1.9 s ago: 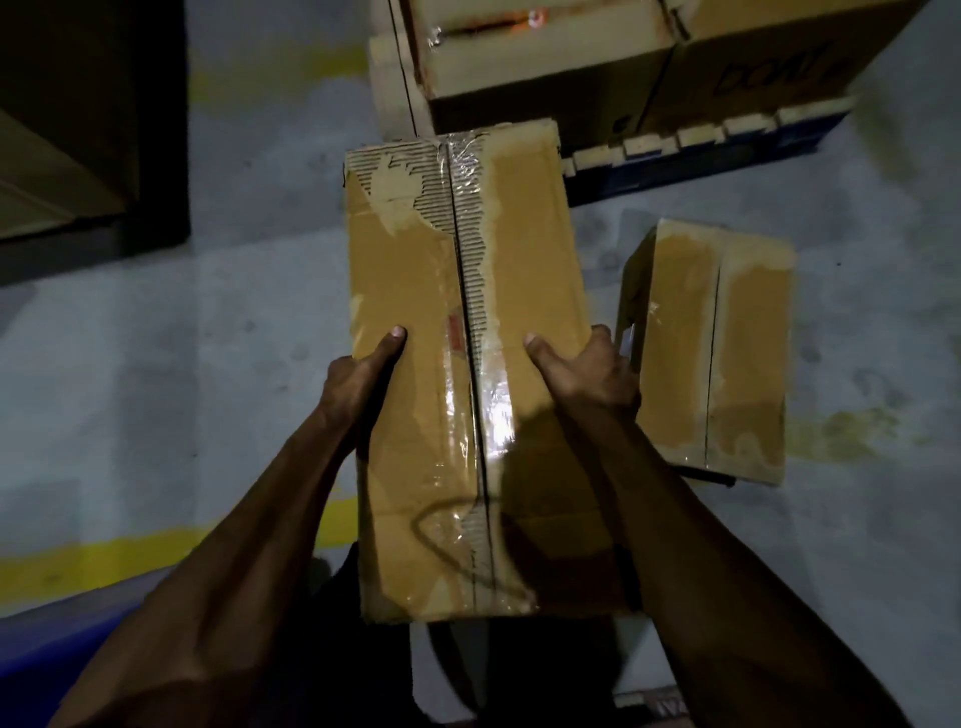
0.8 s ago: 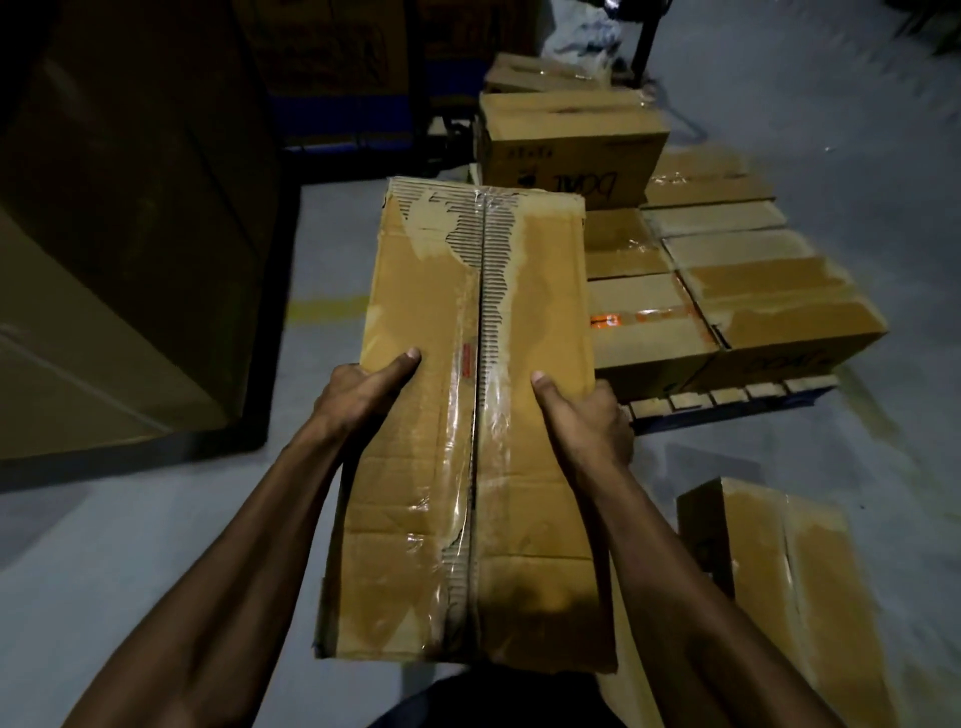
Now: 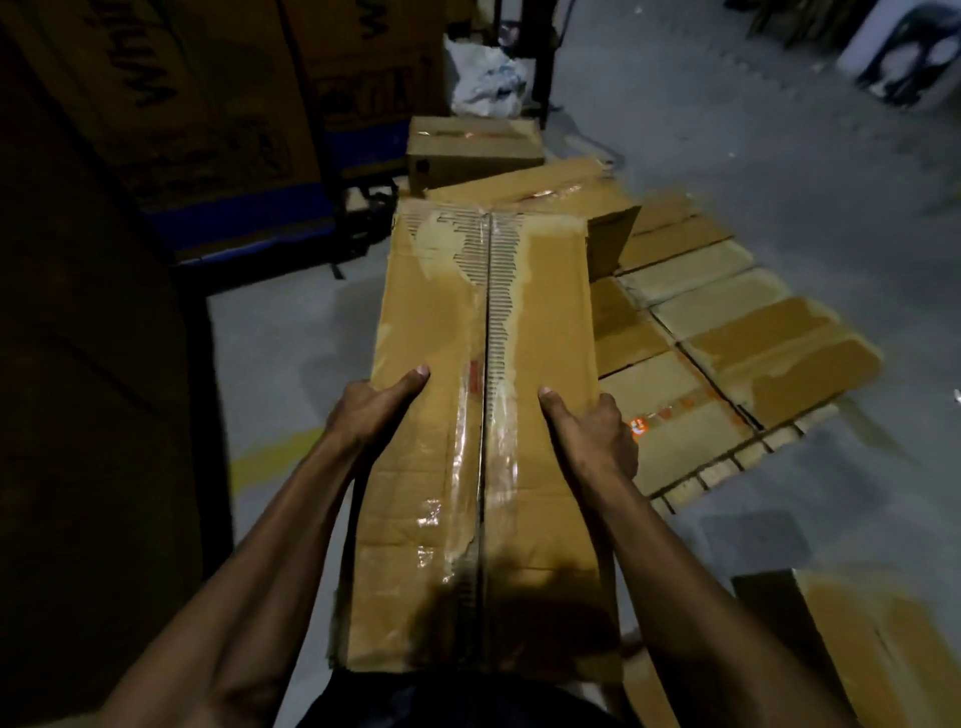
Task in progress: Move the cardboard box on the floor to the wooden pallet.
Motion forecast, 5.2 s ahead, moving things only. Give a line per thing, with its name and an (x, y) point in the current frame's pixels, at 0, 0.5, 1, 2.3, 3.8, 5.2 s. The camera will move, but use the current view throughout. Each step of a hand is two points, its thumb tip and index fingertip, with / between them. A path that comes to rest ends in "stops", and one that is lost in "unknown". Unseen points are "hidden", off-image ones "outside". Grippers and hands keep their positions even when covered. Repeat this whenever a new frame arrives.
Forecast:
cardboard box with torn corrugated top: (480, 435) (520, 407) (555, 391) (573, 395) (605, 358) (600, 329)
left hand: (425, 363)/(411, 390) (472, 277)/(457, 282) (551, 240)/(538, 213) (556, 259)/(560, 226) (476, 265)/(499, 240) (471, 289)/(481, 282)
right hand: (545, 381)/(584, 400) (565, 319)/(597, 360) (616, 281)/(634, 323) (602, 284)/(614, 316) (489, 323)/(547, 314) (483, 351)/(506, 357)

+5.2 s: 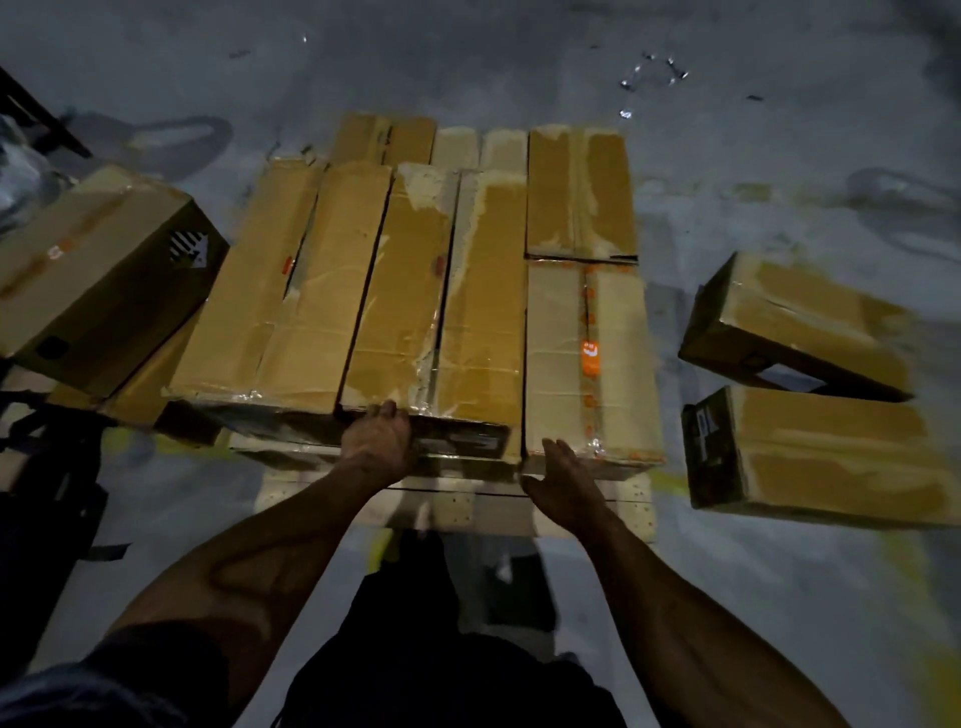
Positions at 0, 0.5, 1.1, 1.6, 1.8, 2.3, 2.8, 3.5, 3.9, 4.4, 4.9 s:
cardboard box with torn corrugated top: (440, 300) (419, 300) stops
left hand: (418, 436)/(402, 414) (666, 537)/(645, 522) (913, 487)/(867, 473) outside outside outside outside outside outside outside (872, 494)/(866, 506)
right hand: (525, 479)/(536, 452) (760, 600)/(763, 574) outside outside outside outside outside outside outside outside (846, 410)/(816, 390)

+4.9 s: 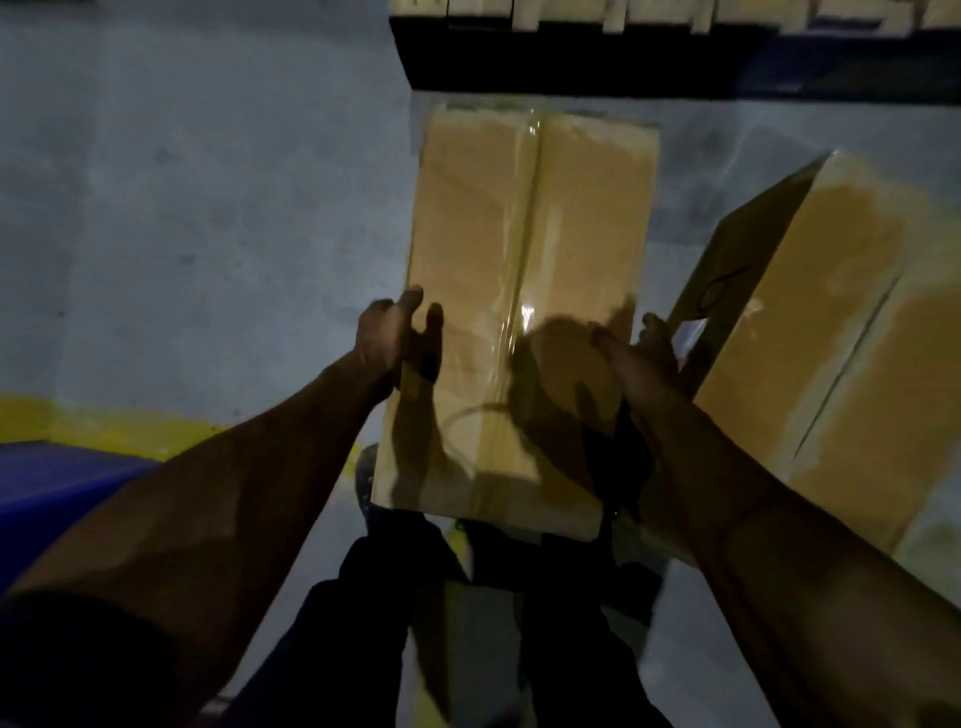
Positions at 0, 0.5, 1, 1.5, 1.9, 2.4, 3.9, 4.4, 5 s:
cardboard box with brown tape: (518, 318) (514, 306) (480, 322) (62, 180) hidden hidden hidden hidden outside
left hand: (416, 286)/(409, 308) (438, 304)/(427, 323) (388, 286)/(358, 327) unknown
right hand: (595, 320)/(646, 314) (572, 331)/(633, 340) (566, 302)/(617, 306) unknown

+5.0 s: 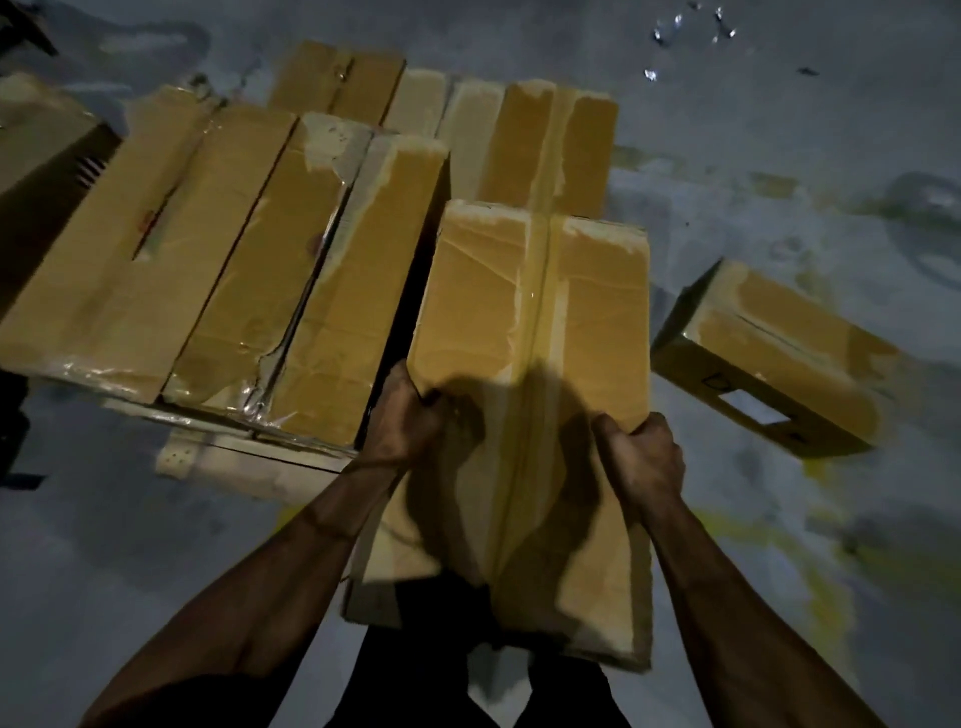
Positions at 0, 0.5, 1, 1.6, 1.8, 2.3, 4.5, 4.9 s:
cardboard box with brown tape: (518, 428) (513, 374) (511, 366) (512, 351) (508, 344) (505, 318) (495, 328) (495, 328)
left hand: (458, 391)/(434, 373) (454, 358)/(433, 335) (439, 417)/(414, 356) (425, 497)/(402, 406) (420, 506)/(396, 406) (382, 465)/(389, 396) (477, 459)/(455, 461) (689, 484)/(666, 488)
right hand: (600, 410)/(634, 424) (576, 374)/(619, 373) (548, 446)/(594, 413) (528, 548)/(554, 469) (527, 531)/(555, 453) (522, 485)/(554, 417) (604, 506)/(628, 486) (811, 553)/(818, 534)

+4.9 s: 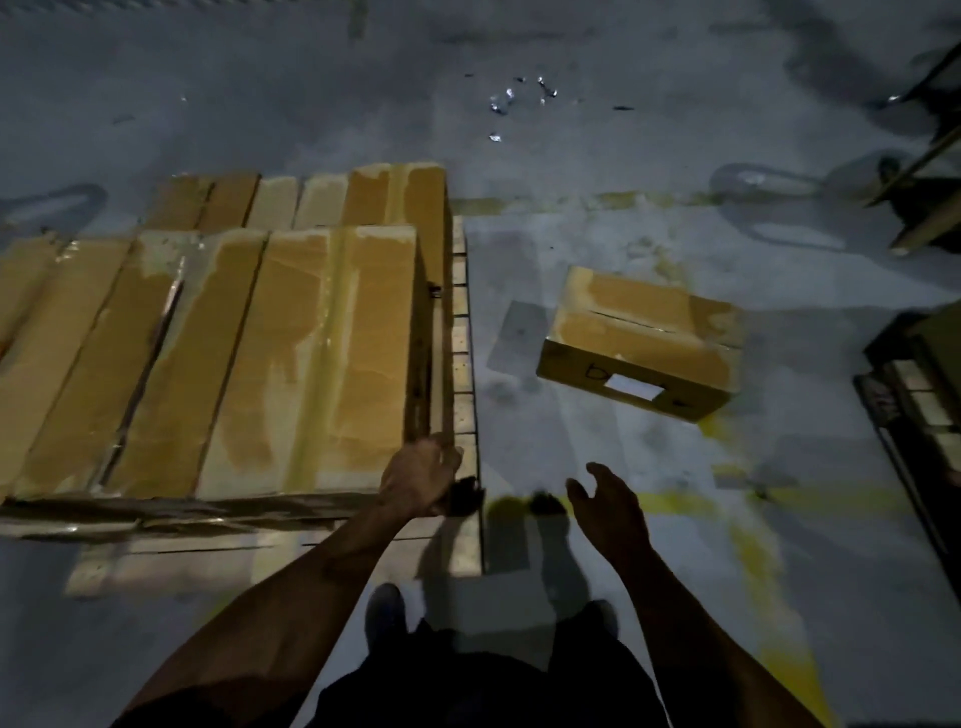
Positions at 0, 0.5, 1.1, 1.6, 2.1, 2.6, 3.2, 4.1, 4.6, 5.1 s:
cardboard box with clear tape and white label: (643, 342) (643, 342) (643, 342) (643, 342) (643, 342) (643, 342) (629, 335) (655, 277) (684, 121) (649, 3)
left hand: (457, 447)/(452, 458) (701, 359)/(685, 381) (706, 211)/(698, 233) (735, 201)/(748, 221) (744, 232)/(755, 244) (677, 306)/(676, 325) (633, 354)/(637, 374) (635, 284)/(658, 305) (670, 99)/(687, 142) outside/(639, 18)
right hand: (569, 479)/(590, 464) (794, 405)/(798, 397) (813, 189)/(810, 189) (790, 141)/(766, 137) (774, 175)/(751, 173) (689, 248)/(673, 247) (655, 307)/(645, 296) (653, 236)/(638, 227) (675, 56)/(656, 60) outside

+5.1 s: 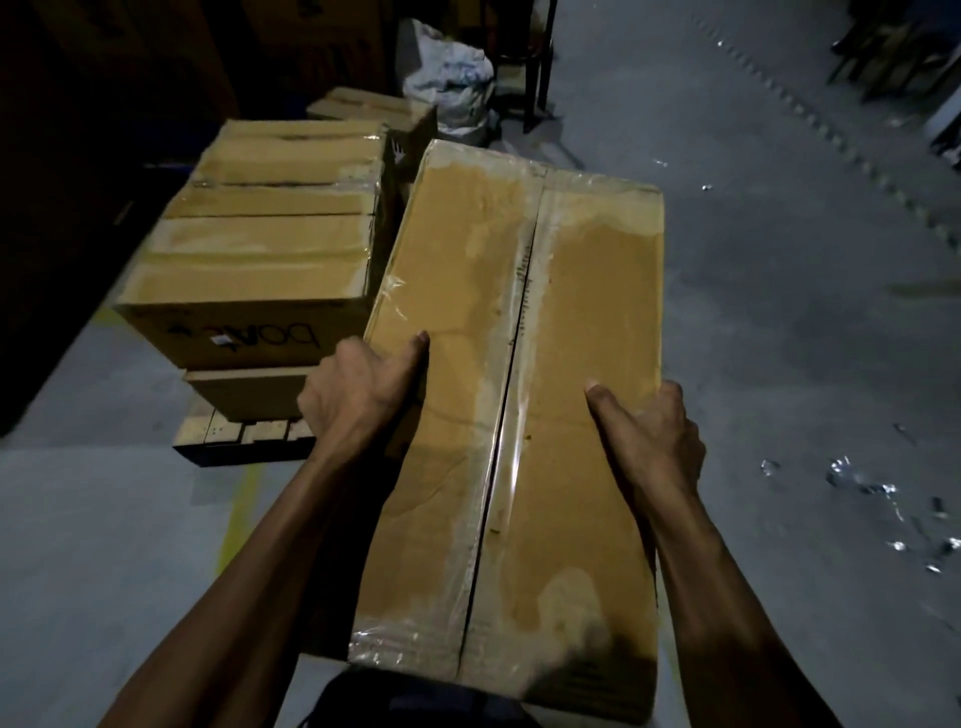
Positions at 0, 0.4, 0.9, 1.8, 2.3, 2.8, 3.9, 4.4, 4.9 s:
cardboard box with clear tape and white label: (503, 428) (561, 300) (617, 214) (653, 114) (588, 78) (538, 78) (520, 125) (484, 142) (485, 141)
left hand: (421, 322)/(375, 370) (500, 232)/(469, 265) (565, 155)/(531, 188) (613, 83)/(590, 119) (546, 63)/(538, 90) (512, 72)/(511, 99) (508, 131)/(510, 150) (481, 150)/(479, 164) (497, 156)/(481, 167)
right hand: (595, 377)/(644, 389) (631, 269)/(670, 286) (669, 181)/(697, 195) (680, 82)/(692, 89) (603, 46)/(611, 52) (530, 49)/(529, 54) (502, 104)/(497, 106) (474, 123)/(464, 122) (485, 130)/(470, 121)

